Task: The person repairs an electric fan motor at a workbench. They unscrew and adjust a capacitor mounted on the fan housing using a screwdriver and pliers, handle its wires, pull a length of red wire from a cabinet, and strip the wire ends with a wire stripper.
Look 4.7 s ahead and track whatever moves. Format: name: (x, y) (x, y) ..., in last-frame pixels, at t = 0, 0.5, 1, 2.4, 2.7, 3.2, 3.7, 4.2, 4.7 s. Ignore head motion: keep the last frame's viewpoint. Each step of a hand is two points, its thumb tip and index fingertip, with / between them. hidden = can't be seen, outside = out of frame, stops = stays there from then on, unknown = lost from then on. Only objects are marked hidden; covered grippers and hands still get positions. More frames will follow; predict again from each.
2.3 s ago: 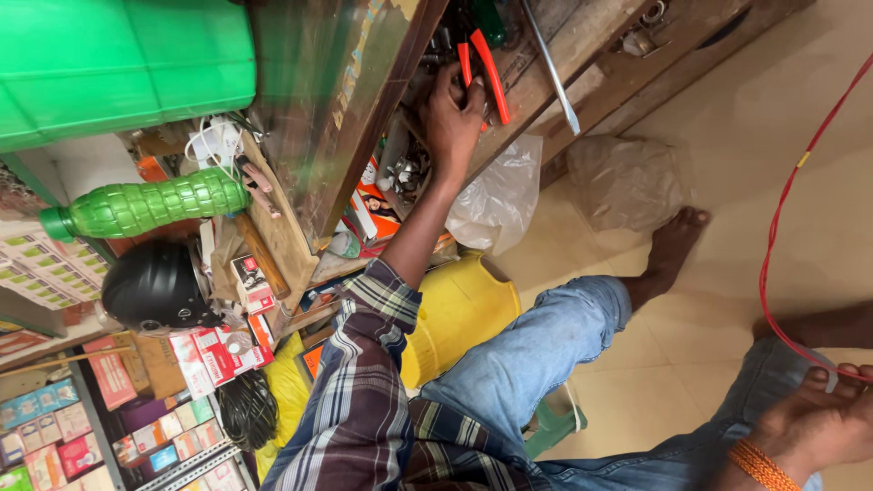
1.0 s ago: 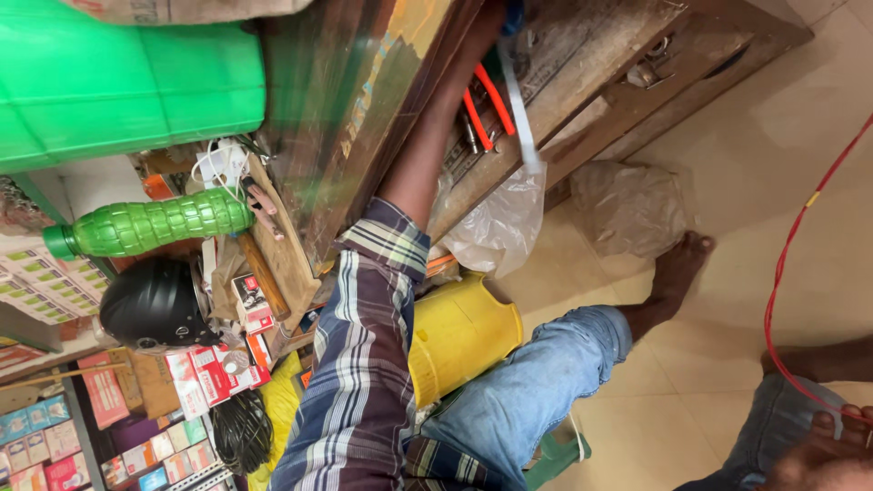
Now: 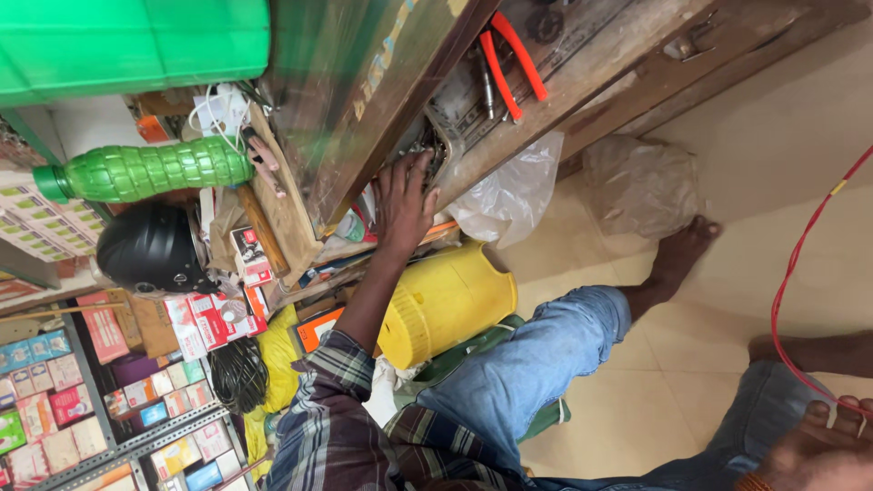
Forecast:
red wire lead: (776, 314) (778, 360) (782, 429) outside outside outside outside outside outside
left hand: (512, 192)/(511, 167) (425, 182)/(428, 158) (721, 314)/(756, 299) outside outside (526, 334)/(556, 336) (489, 396)/(527, 391) (548, 405)/(609, 378) (620, 438)/(631, 367)
right hand: outside (864, 409)/(846, 400) outside outside outside unknown

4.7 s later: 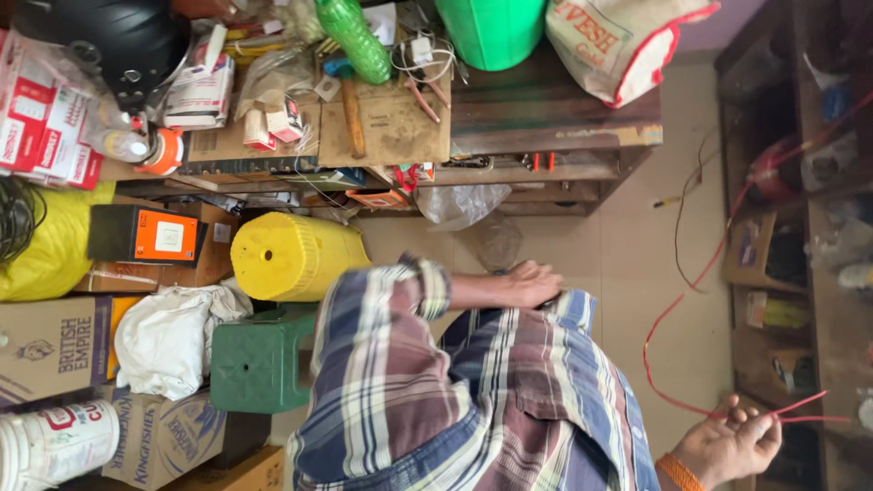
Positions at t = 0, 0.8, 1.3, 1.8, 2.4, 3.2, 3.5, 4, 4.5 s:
red wire lead: (675, 401) (704, 382) (770, 373) (840, 468) (838, 490) outside outside outside outside
pink-handled pliers: (421, 95) (415, 85) (463, 187) outside outside (841, 222) (805, 225) (818, 216) outside
left hand: (548, 315)/(555, 292) (444, 74)/(391, 59) (468, 184)/(466, 177) outside outside (818, 244)/(847, 213) (801, 244)/(800, 211) (819, 239)/(823, 202) outside
right hand: (776, 416)/(781, 414) (807, 394)/(816, 390) outside outside outside outside outside outside outside

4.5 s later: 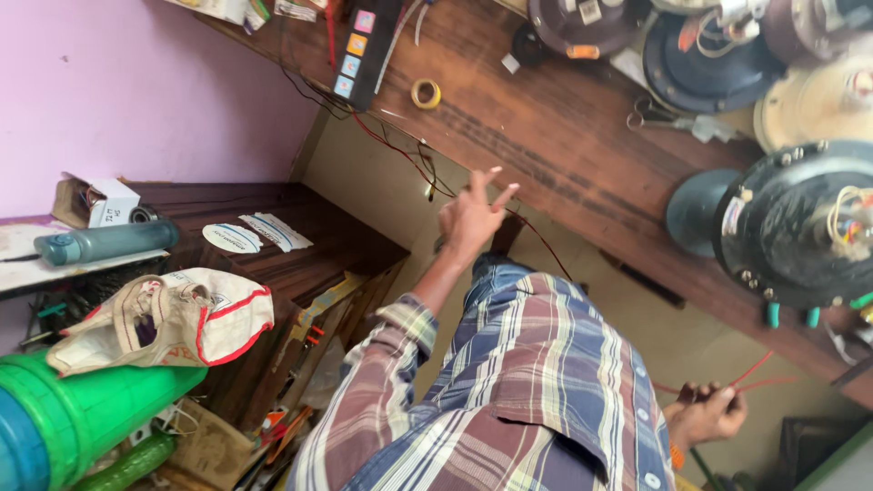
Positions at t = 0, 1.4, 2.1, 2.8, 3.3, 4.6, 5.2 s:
red wire lead: (675, 391) hidden (694, 387) (728, 349) (764, 355) (748, 342) (734, 340)
pink-handled pliers: (484, 194) (574, 139) stops
left hand: (511, 192)/(490, 167) outside (698, 276)/(718, 267) (680, 270)/(701, 272) (736, 264)/(733, 259) (729, 250)/(729, 251) (728, 253)/(728, 251)
right hand: (737, 385)/(745, 382) (682, 389)/(685, 390) (754, 406)/(758, 395) (832, 342)/(821, 336) outside (841, 299)/(868, 288) (812, 302)/(834, 290)

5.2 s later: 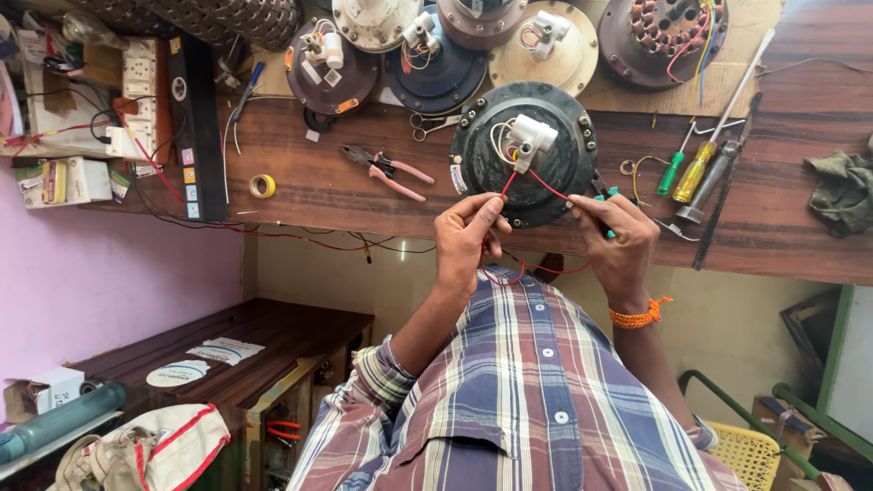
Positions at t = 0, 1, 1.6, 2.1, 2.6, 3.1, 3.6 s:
red wire lead: (539, 267) (535, 238) (539, 236) (596, 289) (607, 279) (598, 287) (599, 298)
pink-handled pliers: (383, 168) (383, 168) (383, 168) (383, 168) (383, 168) (389, 172) (392, 138)
left hand: (495, 202)/(503, 199) (528, 215)/(543, 212) (524, 224)/(539, 223) (530, 160)/(533, 130) (546, 156)/(535, 129) (400, 190)/(410, 149) (405, 142)/(391, 115)
right hand: (574, 209)/(575, 193) (545, 231)/(536, 234) (550, 238)/(543, 233) (666, 237)/(659, 238) (688, 226)/(685, 231) (675, 238)/(669, 242) (679, 272)/(675, 273)

